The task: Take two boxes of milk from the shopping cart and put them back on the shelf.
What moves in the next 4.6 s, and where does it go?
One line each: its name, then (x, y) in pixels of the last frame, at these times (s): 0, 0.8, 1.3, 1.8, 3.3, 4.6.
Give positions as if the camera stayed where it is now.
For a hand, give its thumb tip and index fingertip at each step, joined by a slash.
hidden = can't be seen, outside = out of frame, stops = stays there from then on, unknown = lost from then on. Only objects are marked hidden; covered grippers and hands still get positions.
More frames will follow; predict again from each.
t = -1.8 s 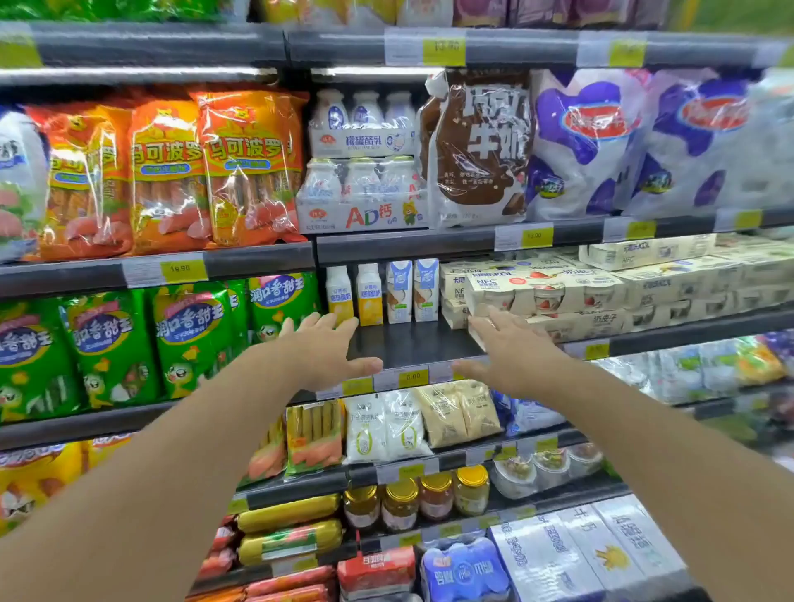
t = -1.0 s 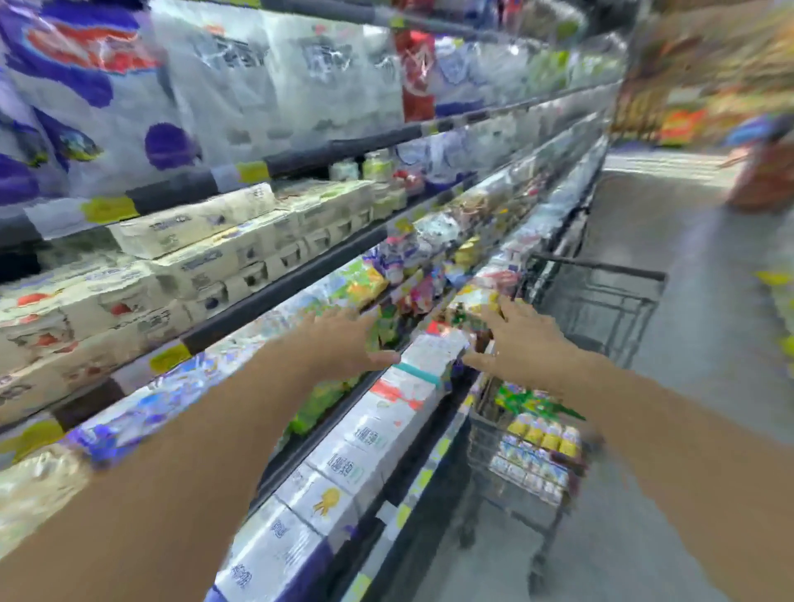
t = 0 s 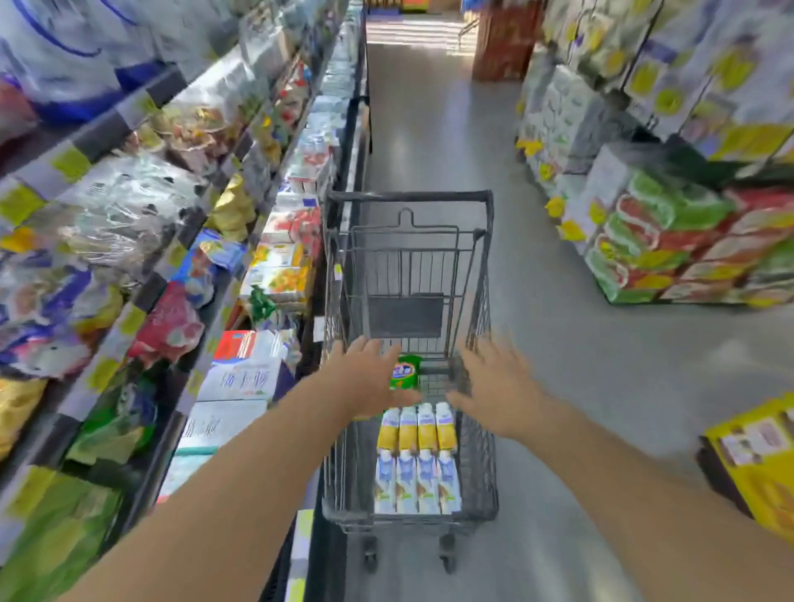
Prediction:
left hand: (420, 393)/(398, 340) (406, 469)/(381, 450) (401, 475)/(373, 470) (400, 474)/(379, 464) unknown
right hand: (446, 389)/(464, 341) (445, 462)/(450, 462) (438, 475)/(456, 470) (430, 476)/(445, 460) unknown

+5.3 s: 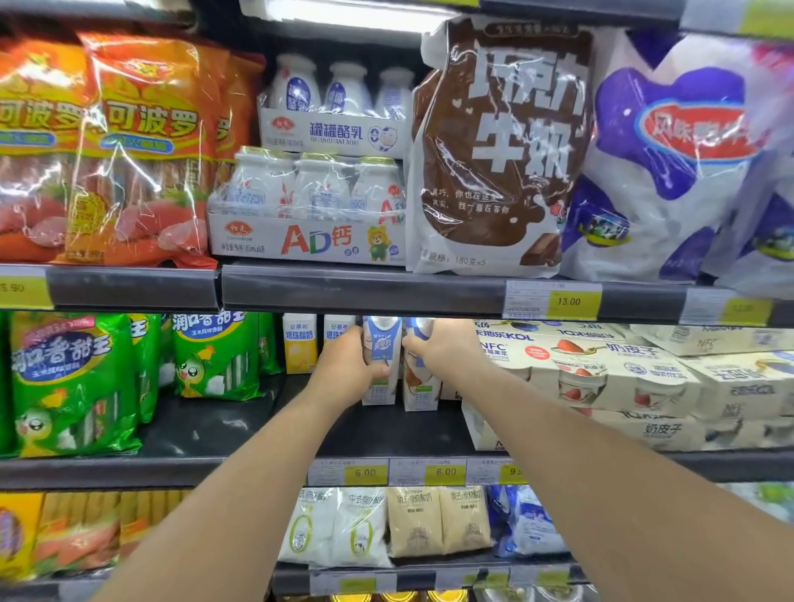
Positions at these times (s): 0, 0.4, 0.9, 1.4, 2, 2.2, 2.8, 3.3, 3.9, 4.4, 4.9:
blue and white milk carton: (381, 360) (381, 333) stops
blue and white milk carton: (421, 365) (423, 361) (424, 333) stops
left hand: (390, 367)/(377, 342) (392, 391)/(357, 364) (664, 498)/(593, 402) outside outside outside outside outside outside outside outside
right hand: (409, 336)/(423, 350) (414, 350)/(450, 331) (761, 522)/(767, 436) outside unknown

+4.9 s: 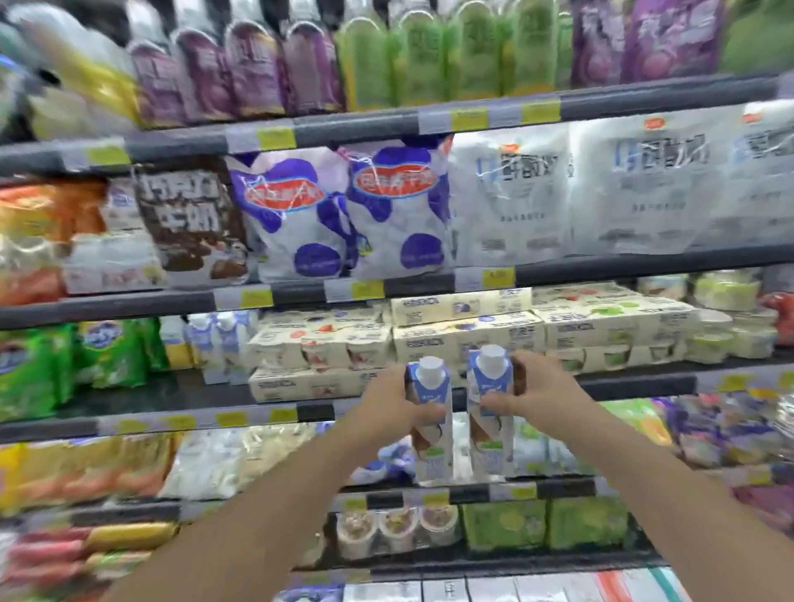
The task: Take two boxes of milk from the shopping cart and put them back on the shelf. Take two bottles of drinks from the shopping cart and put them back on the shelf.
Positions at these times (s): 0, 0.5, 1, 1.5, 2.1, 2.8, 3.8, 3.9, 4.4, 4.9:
blue and white milk carton: (431, 420) (174, 389) (193, 363) (194, 363) (189, 363) (189, 364) hidden hidden hidden hidden
blue and white milk carton: (491, 411) (211, 380) (207, 361) (210, 357) (212, 361) (206, 360) hidden hidden hidden hidden
left hand: (451, 413)/(430, 390) (175, 380)/(171, 363) (194, 355)/(189, 336) (193, 355)/(189, 339) (186, 355)/(186, 338) (184, 366)/(180, 349) (555, 478)/(555, 422) (649, 524)/(640, 457) outside outside
right hand: (478, 405)/(486, 385) (199, 377)/(214, 362) (196, 362)/(214, 344) (204, 355)/(222, 343) (202, 358)/(228, 342) (195, 359)/(219, 349) (620, 527)/(690, 484) (734, 594)/outside outside outside

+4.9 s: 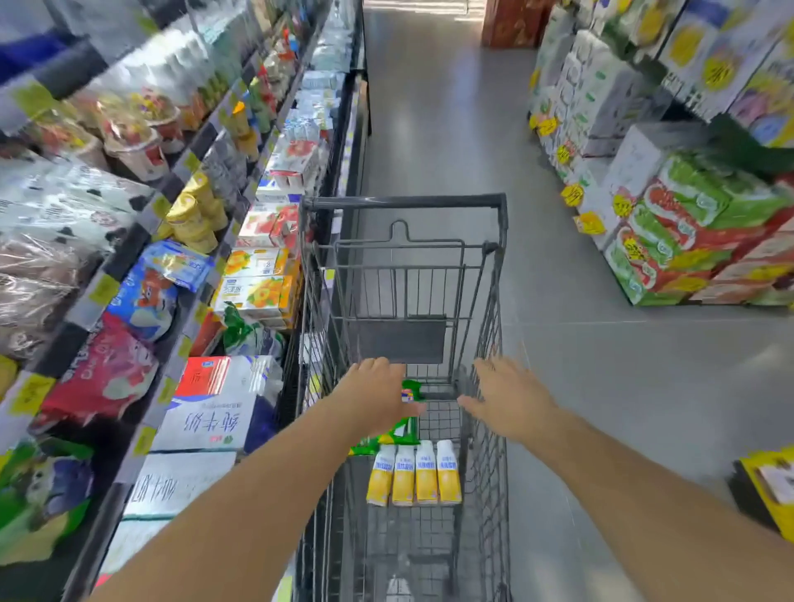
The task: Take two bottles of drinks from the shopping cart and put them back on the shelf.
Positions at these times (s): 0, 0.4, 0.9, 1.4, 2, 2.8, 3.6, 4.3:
yellow and white yogurt drink bottle: (381, 475) (381, 475) (381, 475) (386, 476) (369, 429) outside hidden hidden
yellow and white yogurt drink bottle: (448, 472) (448, 472) (448, 472) (448, 479) (429, 416) outside hidden hidden
left hand: (423, 404)/(397, 369) (403, 441)/(382, 440) (394, 468)/(381, 475) (395, 471)/(379, 483) (382, 433)/(370, 432) outside unknown
right hand: (459, 395)/(478, 363) (436, 433)/(448, 439) (440, 470)/(452, 468) (433, 474)/(459, 468) (412, 420)/(429, 420) outside unknown

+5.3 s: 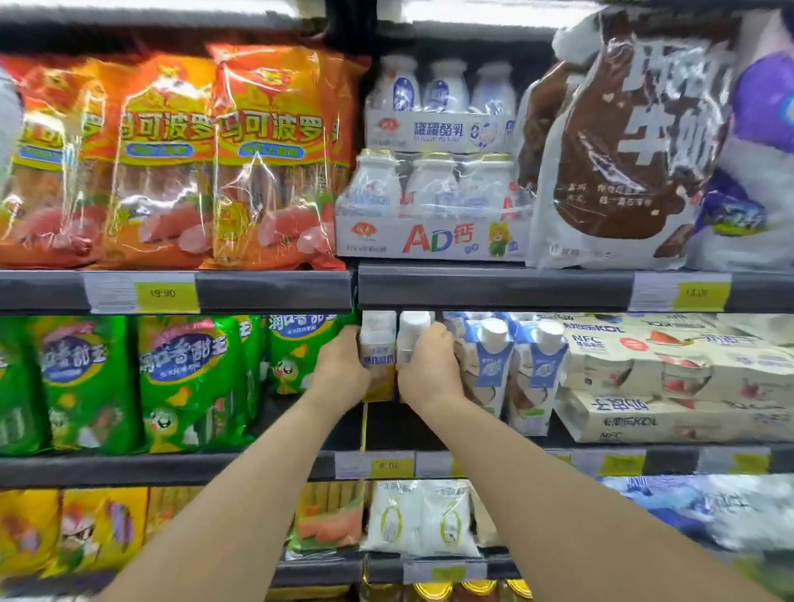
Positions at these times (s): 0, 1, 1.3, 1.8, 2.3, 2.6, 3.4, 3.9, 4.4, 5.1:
left hand: (388, 370)/(370, 340) (391, 371)/(373, 337) (392, 371)/(373, 336) (389, 368)/(373, 333) (376, 389)/(355, 359) (503, 452)/(471, 436) outside outside outside outside
right hand: (408, 366)/(425, 337) (416, 361)/(433, 345) (418, 376)/(441, 351) (416, 380)/(451, 341) (382, 373)/(415, 356) (564, 445)/(587, 463) outside unknown

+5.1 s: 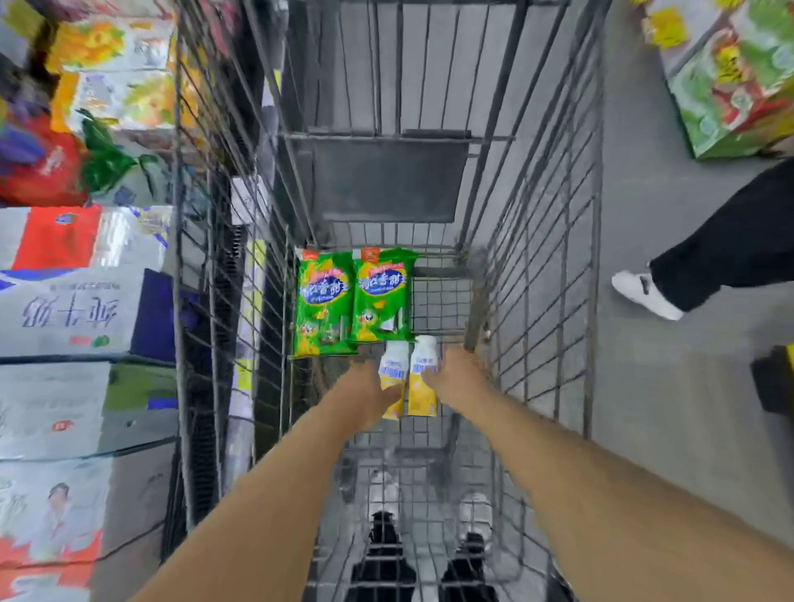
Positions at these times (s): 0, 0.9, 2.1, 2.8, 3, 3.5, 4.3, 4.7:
yellow and white yogurt drink bottle: (393, 379) (396, 402) hidden hidden hidden hidden hidden hidden
yellow and white yogurt drink bottle: (423, 376) (425, 392) hidden hidden hidden hidden hidden hidden
left hand: (400, 387)/(372, 376) (411, 409)/(393, 404) unknown
right hand: (426, 373)/(434, 376) (404, 397)/(436, 386) unknown

